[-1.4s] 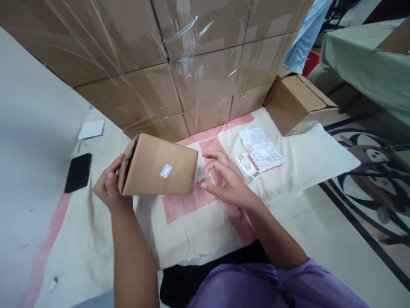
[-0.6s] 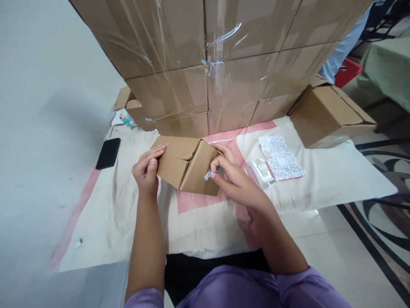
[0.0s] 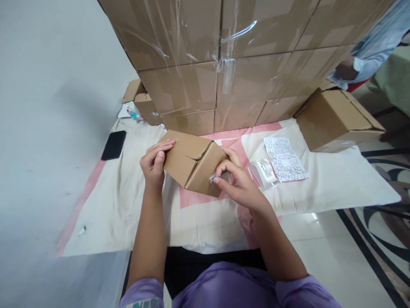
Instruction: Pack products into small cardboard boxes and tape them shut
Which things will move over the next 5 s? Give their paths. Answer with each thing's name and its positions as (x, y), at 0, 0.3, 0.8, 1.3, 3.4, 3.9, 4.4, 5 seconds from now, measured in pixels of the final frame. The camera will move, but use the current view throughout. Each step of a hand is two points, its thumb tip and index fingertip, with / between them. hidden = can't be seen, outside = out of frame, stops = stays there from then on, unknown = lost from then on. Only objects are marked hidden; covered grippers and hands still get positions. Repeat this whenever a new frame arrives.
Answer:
small brown cardboard box with tuck flap: (193, 163) (195, 162) (196, 160) (196, 161) (316, 106) stops
long cardboard box with taped flaps: (143, 103) (143, 103) (143, 103) (143, 103) (143, 103) (142, 89) (130, 91) (217, 200)
pink and white wet wipes pack: (130, 111) (130, 111) (130, 111) (130, 111) (130, 111) (131, 110) (97, 104) (139, 218)
left hand: (164, 150)/(173, 147) (165, 150)/(175, 147) (165, 150)/(175, 146) (166, 149)/(176, 146) (142, 132)/(136, 126) (136, 107)/(137, 109) (100, 116)/(108, 124) (108, 231)/(117, 233)
right hand: (214, 179)/(218, 179) (214, 177)/(219, 179) (215, 175)/(219, 177) (214, 171)/(230, 164) (233, 150)/(236, 147) (131, 110)/(135, 99) (124, 113)/(133, 116) (246, 204)/(249, 213)

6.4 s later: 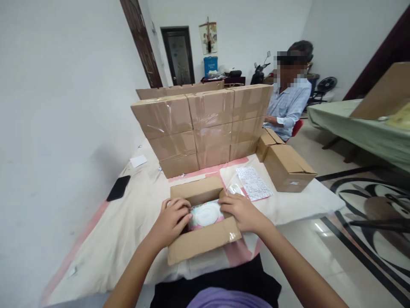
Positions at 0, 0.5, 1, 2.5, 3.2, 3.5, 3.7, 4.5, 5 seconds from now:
long cardboard box with taped flaps: (202, 220) (199, 216) (198, 213) (191, 195) stops
left hand: (190, 213)/(189, 218) (166, 209)/(172, 203) (202, 228)/(201, 206) (250, 202)/(246, 185) (253, 204)/(245, 185) (251, 204)/(246, 186) (252, 204)/(245, 186) (251, 200)/(246, 186) (251, 201)/(246, 186)
right hand: (227, 220)/(223, 217) (225, 205)/(228, 187) (226, 203)/(225, 191) (244, 193)/(245, 198) (247, 196)/(261, 209) (246, 201)/(260, 212) stops

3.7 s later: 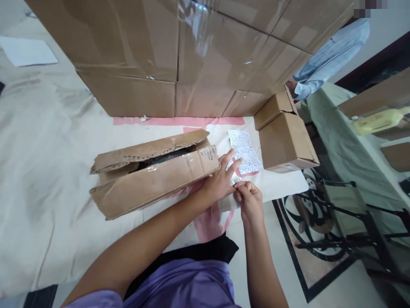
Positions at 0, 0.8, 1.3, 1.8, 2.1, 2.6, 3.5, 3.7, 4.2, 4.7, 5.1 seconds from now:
long cardboard box with taped flaps: (155, 173) (155, 173) (155, 173) (155, 173) (155, 173) (155, 173) (169, 172) (173, 169) (177, 168) stops
strip of clear tape: hidden (239, 183) (236, 182) (233, 183) (220, 209) (153, 247) (118, 187) (141, 176) (135, 175) (154, 168) (153, 168)
left hand: (240, 181)/(241, 160) (242, 178)/(242, 160) (241, 179)/(241, 160) (236, 181)/(242, 162) (218, 216)/(220, 186) (154, 255)/(155, 251) (106, 190)/(109, 206) (140, 180)/(139, 181) (144, 183)/(125, 167) (158, 164)/(143, 161) (162, 171)/(143, 160)
right hand: (237, 183)/(247, 196) (236, 182)/(246, 197) (236, 182)/(247, 196) (233, 185)/(244, 199) (229, 216)/(240, 235) (155, 270)/(159, 288) (159, 161)/(153, 140) (160, 161)/(154, 140) (162, 161)/(156, 144) (166, 157)/(158, 149) (169, 157)/(159, 151)

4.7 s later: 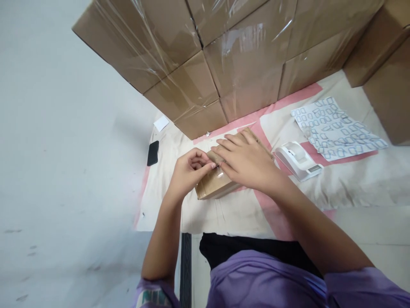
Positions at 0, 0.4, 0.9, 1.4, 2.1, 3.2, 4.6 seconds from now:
long cardboard box with taped flaps: (231, 165) (231, 165) (231, 164) (232, 165) (227, 169) (223, 173) (223, 175)
strip of clear tape: (216, 168) (215, 167) (216, 166) (215, 166) hidden (231, 147) (231, 147)
left hand: (216, 164)/(207, 163) (218, 168)/(207, 163) (221, 171)/(213, 162) (220, 173)/(214, 158) (219, 161)/(215, 157) (214, 155)/(211, 155) (211, 152)/(206, 154)
right hand: (221, 158)/(216, 154) (223, 158)/(217, 155) (222, 157)/(217, 156) (221, 159)/(217, 155) (220, 158)/(216, 153) (332, 122)/(322, 119) (334, 125)/(326, 126)

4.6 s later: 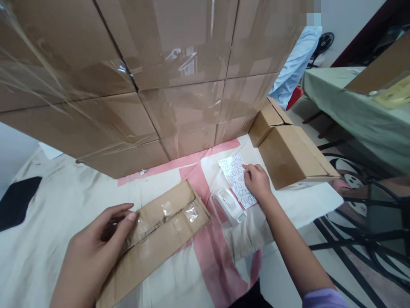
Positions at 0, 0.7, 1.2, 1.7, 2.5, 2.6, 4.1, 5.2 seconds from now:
long cardboard box with taped flaps: (154, 242) (153, 230) (144, 253) (146, 250) (144, 253) (143, 255) (144, 251) (146, 248)
small white and blue sticker label: hidden (246, 187) (206, 249) (208, 234) (211, 245) (210, 251) (204, 245) (206, 233)
left hand: (136, 215)/(131, 210) (135, 206)/(133, 219) (138, 216)/(124, 232) (137, 216)/(123, 232) (137, 219)/(118, 236) (136, 220)/(118, 237) (135, 217)/(132, 224) (133, 217)/(130, 223)
right hand: (247, 173)/(243, 173) (251, 187)/(248, 188) (207, 246)/(207, 249) (206, 242)/(211, 235) (206, 249)/(215, 245) (205, 252)/(213, 251) (201, 250)/(205, 246) (202, 250)/(207, 232)

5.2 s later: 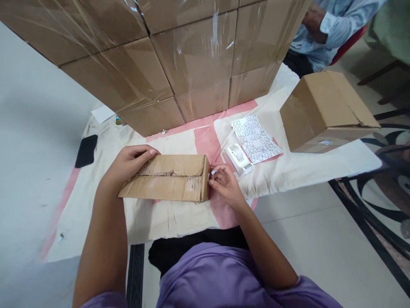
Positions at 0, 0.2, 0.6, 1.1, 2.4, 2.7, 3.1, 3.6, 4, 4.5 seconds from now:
small white and blue sticker label: (214, 172) (215, 177) (210, 179) (211, 181) (211, 175) hidden hidden hidden hidden hidden
right hand: (209, 181)/(215, 173) (211, 180)/(214, 178) (211, 182)/(211, 178) (210, 181)/(213, 180) (214, 171)/(217, 165) (213, 179)/(210, 175) (215, 180)/(213, 180) (214, 182)/(213, 179) (214, 185)/(213, 181) (213, 175)/(215, 165)

